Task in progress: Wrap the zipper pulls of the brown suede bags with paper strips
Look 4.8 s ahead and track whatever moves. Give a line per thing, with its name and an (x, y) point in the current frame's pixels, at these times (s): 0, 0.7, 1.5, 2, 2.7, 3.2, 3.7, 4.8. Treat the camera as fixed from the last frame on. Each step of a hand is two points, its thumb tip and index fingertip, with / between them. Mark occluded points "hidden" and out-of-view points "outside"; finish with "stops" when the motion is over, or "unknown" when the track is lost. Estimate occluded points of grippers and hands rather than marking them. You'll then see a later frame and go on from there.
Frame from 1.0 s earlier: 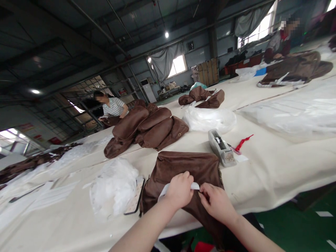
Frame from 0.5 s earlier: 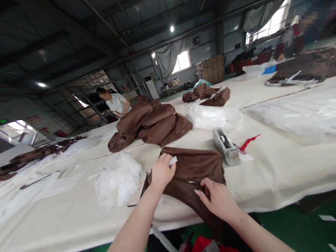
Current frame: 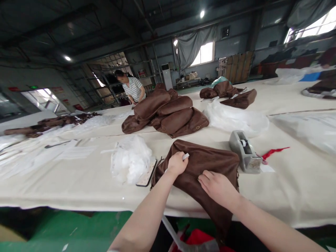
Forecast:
brown suede bag: (202, 170) (202, 170) (202, 166) (207, 162) (207, 166) (209, 166) (202, 169) (200, 173)
white paper strip: (185, 157) (184, 157) (148, 184) (164, 184) (153, 218) (169, 208) (146, 211) (125, 230)
left hand: (186, 157)/(185, 159) (188, 158)/(185, 161) (150, 183)/(153, 189) (168, 186)/(165, 190) (158, 217)/(161, 212) (172, 209)/(175, 197) (154, 214)/(153, 208) (130, 224)/(126, 228)
right hand: (202, 181)/(201, 183) (211, 183)/(212, 189) (213, 186)/(204, 169) (204, 198)/(198, 185) (172, 213)/(174, 221) (180, 214)/(183, 226) (162, 232)/(164, 233) (170, 203)/(173, 201)

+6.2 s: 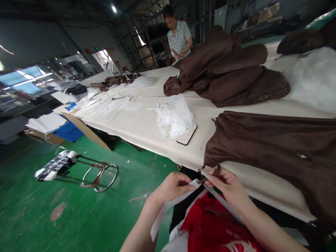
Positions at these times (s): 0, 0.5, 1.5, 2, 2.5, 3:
white paper strip: (192, 185) (189, 185) (200, 181) (204, 173) (209, 171) (207, 169)
left hand: (197, 189)/(195, 190) (192, 186)/(190, 191) (205, 179)/(191, 186) (206, 173)/(199, 182) (206, 168)/(207, 172) (204, 167)/(205, 170)
right hand: (208, 176)/(210, 175) (206, 176)/(203, 177) (207, 173)/(211, 180) (213, 164)/(215, 172) (213, 166)/(212, 171) (210, 167)/(209, 176)

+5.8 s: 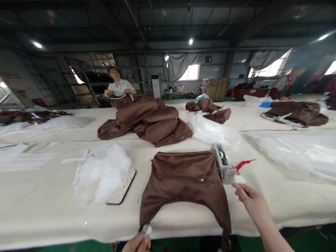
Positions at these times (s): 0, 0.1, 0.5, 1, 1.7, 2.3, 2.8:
white paper strip: (148, 230) (148, 227) (150, 234) (148, 236) (149, 246) (150, 238) (149, 240)
left hand: (155, 233)/(148, 249) (154, 232)/(148, 249) (149, 240)/(151, 251) (147, 231)/(148, 251) (149, 241)/outside outside outside
right hand: (233, 183)/(232, 186) (227, 187)/(225, 190) (154, 235)/(156, 247) (150, 247)/outside (149, 247)/outside (155, 228)/(160, 250) (152, 244)/outside

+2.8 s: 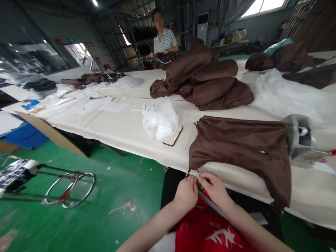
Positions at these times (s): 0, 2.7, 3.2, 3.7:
brown suede bag: (243, 146) (254, 149) (237, 139) (224, 138)
left hand: (197, 182)/(197, 186) (246, 175)/(257, 155) (222, 164)/(224, 143) (218, 143)/(221, 127)

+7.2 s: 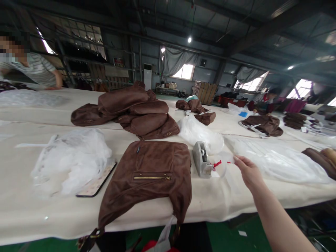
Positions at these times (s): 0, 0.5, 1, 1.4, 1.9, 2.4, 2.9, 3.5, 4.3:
white paper strip: (230, 158) (225, 159) (168, 222) (119, 211) (120, 215) (117, 231) (121, 233) (124, 235) (130, 232)
wide white paper strip: (222, 168) (215, 178) stops
right hand: (234, 158)/(234, 158) (232, 162)/(232, 162) (175, 218)/(171, 217) (153, 192)/(151, 191) (148, 180)/(148, 185) (143, 221)/(143, 220) (157, 203)/(159, 199) (159, 199)/(162, 195) (155, 207)/(159, 202)

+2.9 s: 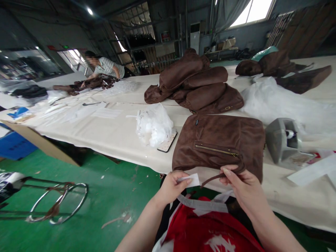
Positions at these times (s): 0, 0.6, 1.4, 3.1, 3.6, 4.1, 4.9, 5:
white paper strip: (191, 181) (193, 182) (197, 182) (201, 182) (205, 183) (203, 185) (208, 176) (212, 172)
left hand: (193, 180)/(192, 184) (193, 182)/(191, 189) (200, 185)/(196, 187) (205, 180)/(203, 181) (210, 178)/(209, 184) (208, 179)/(207, 186) (212, 169)/(212, 175) (215, 165)/(215, 172)

